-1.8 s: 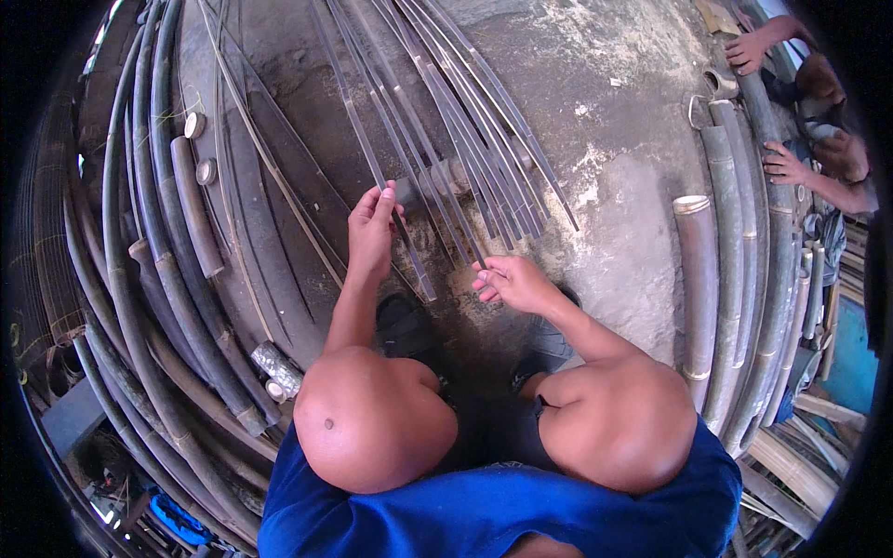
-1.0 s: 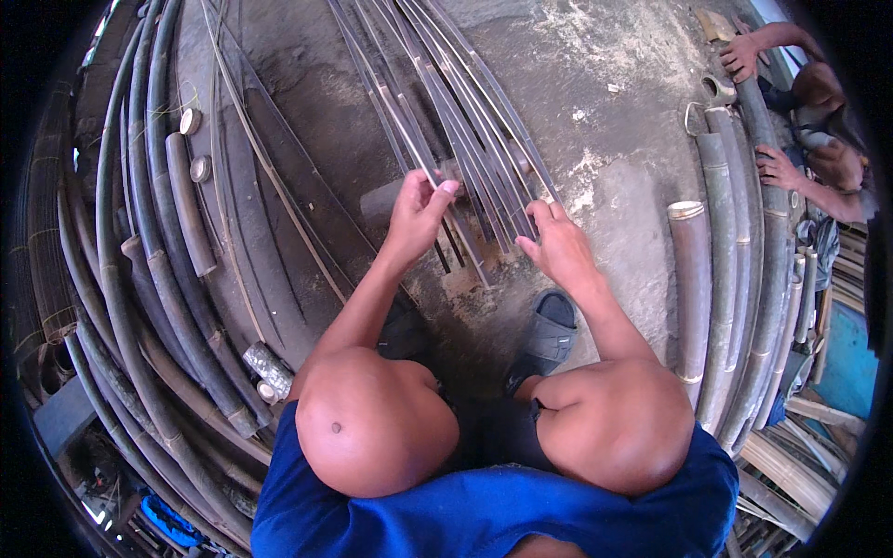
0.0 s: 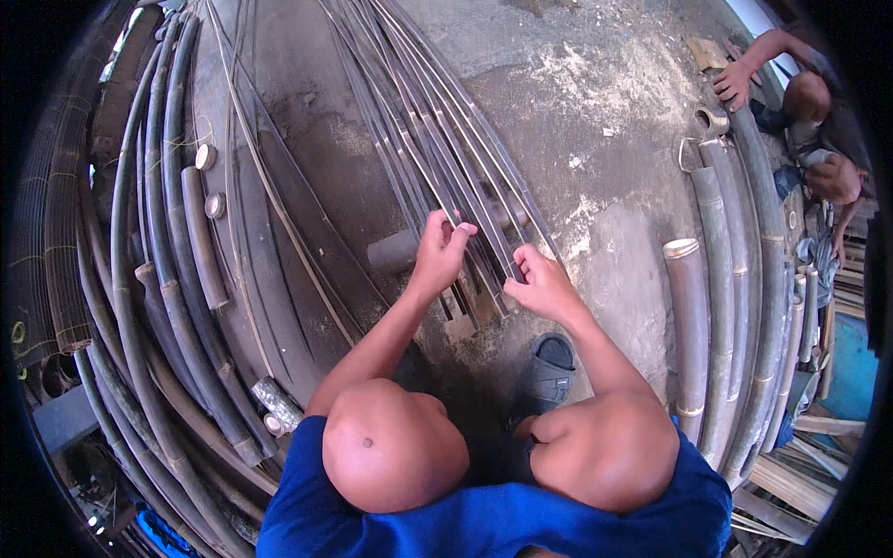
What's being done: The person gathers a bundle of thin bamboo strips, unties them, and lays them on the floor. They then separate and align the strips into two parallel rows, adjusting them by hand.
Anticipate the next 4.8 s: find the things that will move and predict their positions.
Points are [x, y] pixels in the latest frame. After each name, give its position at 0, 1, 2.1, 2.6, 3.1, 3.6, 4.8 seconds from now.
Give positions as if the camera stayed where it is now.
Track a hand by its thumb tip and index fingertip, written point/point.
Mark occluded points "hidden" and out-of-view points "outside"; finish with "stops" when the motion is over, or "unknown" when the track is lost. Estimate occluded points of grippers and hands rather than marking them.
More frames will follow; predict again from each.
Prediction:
bundle of thin dark bamboo strips: [453, 153] [419, 54] [391, 181] [395, 175] [397, 169] [400, 167] [393, 158]
left hand: [465, 224]/[460, 219] [504, 186]/[523, 181] [422, 243]/[435, 252] [424, 256]/[427, 254] [435, 245]/[436, 244] [441, 246]/[442, 241] [430, 237]/[444, 245]
right hand: [510, 286]/[519, 267] [503, 174]/[488, 183] [465, 324]/[457, 316] [509, 272]/[512, 266] [501, 282]/[499, 275] [476, 318]/[472, 313] [465, 309]/[470, 316]

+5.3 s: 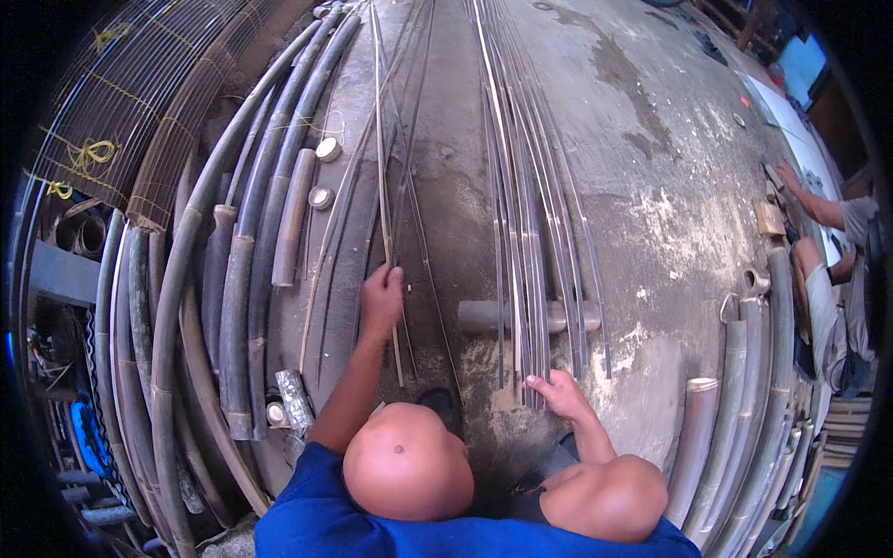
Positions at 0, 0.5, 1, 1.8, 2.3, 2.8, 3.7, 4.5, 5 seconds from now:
thin bamboo strip: [382, 160] [350, 172] [346, 185] [346, 185] [346, 185] [346, 185] hidden hidden hidden
thin bamboo strip: [498, 230] [498, 230] [498, 230] [491, 213] [418, 165] [420, 173] [430, 163] stops
thin bamboo strip: hidden hidden hidden hidden [501, 224] [501, 224] [390, 144] [357, 177] [357, 177]
left hand: [398, 270]/[395, 267] [320, 306]/[307, 302] [416, 310]/[404, 304] [500, 304]/[504, 307] [442, 285]/[449, 284] [450, 283]/[433, 270] [392, 266]/[397, 278] [423, 281]/[417, 274] [455, 273]/[466, 275]
right hand: [529, 378]/[525, 386] [528, 381]/[527, 387] [527, 379]/[525, 382] [509, 377]/[502, 383] [513, 377]/[505, 381] [509, 376]/[502, 380] [514, 373]/[501, 380] [508, 381]/[496, 385] [519, 380]/[506, 380]

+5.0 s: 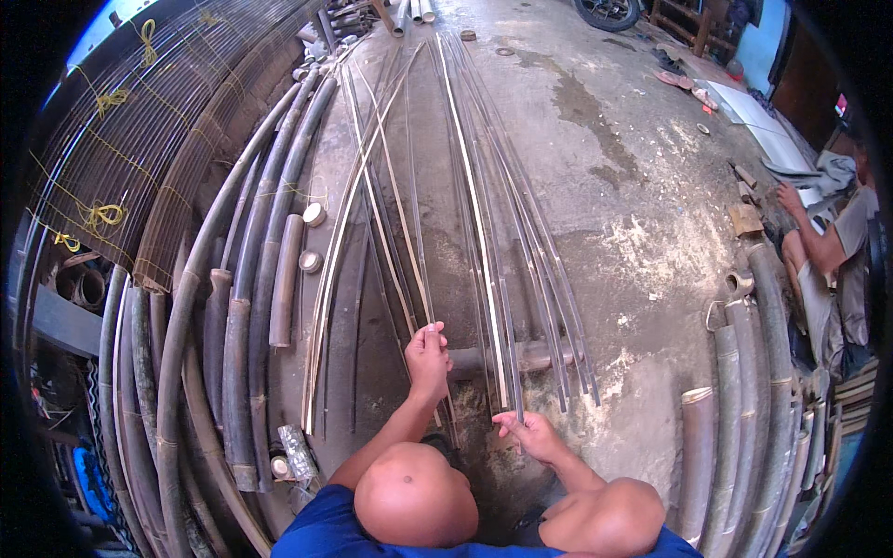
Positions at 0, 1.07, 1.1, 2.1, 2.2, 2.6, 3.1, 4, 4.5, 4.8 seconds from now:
bundle of thin dark bamboo strips: [493, 272] [494, 287] [492, 286] [478, 294] [479, 288] [500, 306] [468, 293] [492, 298] [441, 283] [452, 286]
left hand: [433, 325]/[443, 325] [471, 372]/[474, 382] [469, 370]/[470, 381] [488, 369]/[490, 367] [489, 368]/[493, 368] [504, 369]/[507, 376] [467, 361]/[464, 356] [502, 370]/[499, 373] [444, 362]/[441, 364] [455, 370]/[454, 374]
right hand: [505, 418]/[494, 420] [495, 412]/[510, 413] [499, 409]/[515, 407] [561, 408]/[568, 406] [547, 415]/[549, 414] [524, 443]/[516, 443] [526, 418]/[526, 406] [506, 427]/[510, 427] [511, 421]/[521, 411] [525, 410]/[533, 401]

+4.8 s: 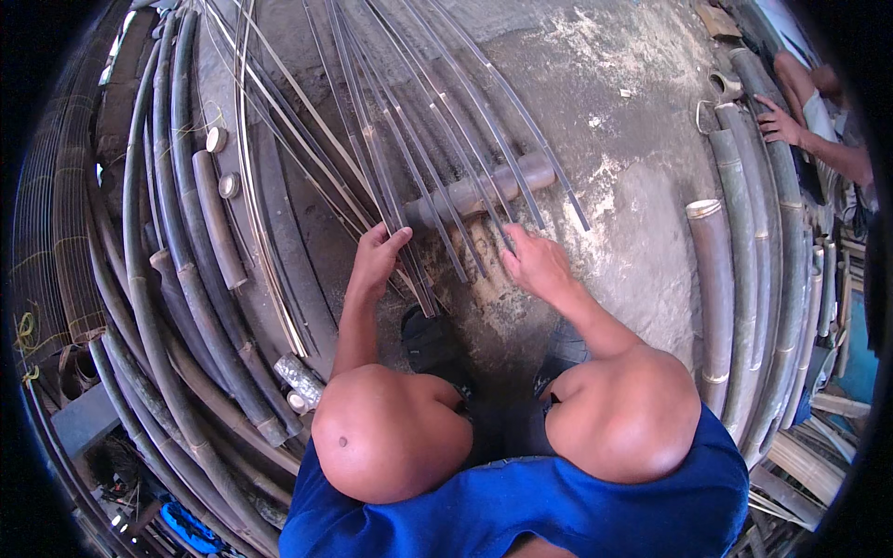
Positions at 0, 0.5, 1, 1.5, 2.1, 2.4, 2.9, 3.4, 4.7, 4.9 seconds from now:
bundle of thin dark bamboo strips: [370, 137] [413, 123] [378, 122] [417, 121] [343, 131] [363, 139] [393, 129] [402, 127] [398, 124] [342, 131]
left hand: [408, 229]/[410, 233] [457, 212]/[457, 211] [416, 214]/[416, 209] [467, 217]/[467, 212] [382, 233]/[385, 229] [405, 238]/[405, 240] [441, 223]/[441, 220] [457, 218]/[455, 218] [454, 224]/[451, 218] [378, 237]/[380, 228]
right hand: [505, 251]/[512, 238] [513, 253]/[515, 255] [531, 229]/[536, 223] [504, 288]/[505, 291] [508, 260]/[513, 259] [499, 261]/[508, 253] [494, 280]/[494, 280] [531, 259]/[533, 246] [478, 283]/[484, 300] [482, 259]/[481, 268]

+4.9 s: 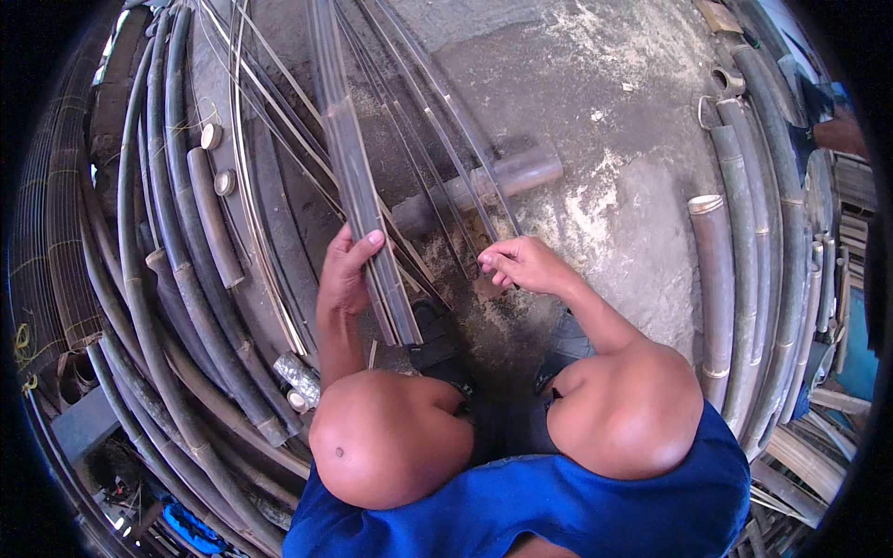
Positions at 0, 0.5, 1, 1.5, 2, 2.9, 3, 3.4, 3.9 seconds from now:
bundle of thin dark bamboo strips: [340, 126] [375, 124] [396, 116] [396, 116] [395, 117] [402, 116] stops
left hand: [379, 235]/[380, 225] [426, 223]/[426, 217] [447, 216]/[447, 211] [451, 216]/[449, 211] [446, 218]/[445, 215] [448, 217]/[448, 215] [451, 218]/[450, 215] [460, 220]/[459, 213] [461, 219]/[464, 218]
right hand: [485, 256]/[484, 264] [480, 276]/[481, 275] [486, 277]/[481, 277] [524, 250]/[523, 251] [479, 287]/[491, 274] [484, 279]/[490, 275] [485, 280]/[490, 276] [485, 280]/[485, 279] [508, 266]/[515, 272]

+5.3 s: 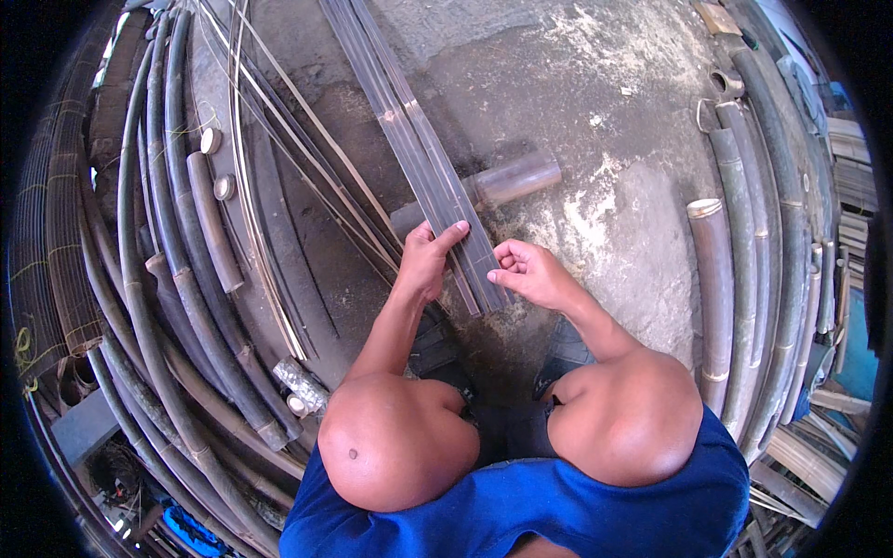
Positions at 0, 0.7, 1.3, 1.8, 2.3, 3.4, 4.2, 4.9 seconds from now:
bundle of thin dark bamboo strips: [403, 117] [403, 112] [405, 113] [418, 105] [422, 103] [414, 106] [413, 94] [426, 116]
thin bamboo strip: hidden hidden hidden [272, 101] [220, 161] [199, 196] stops
thin bamboo strip: hidden hidden hidden hidden hidden [256, 80] [266, 106] [317, 153]
left hand: [462, 223]/[464, 221] [450, 223]/[463, 223] [452, 230]/[462, 226] [331, 211]/[344, 201] [248, 277]/[241, 271] [320, 176]/[330, 170] [338, 184]/[355, 199] [422, 196]/[401, 185]
right hand: [491, 275]/[488, 261] [470, 283]/[464, 280] [474, 283]/[469, 275] [491, 271]/[489, 267] [493, 267]/[494, 262] [477, 274]/[476, 277] [488, 272]/[489, 272] [488, 273]/[481, 270]

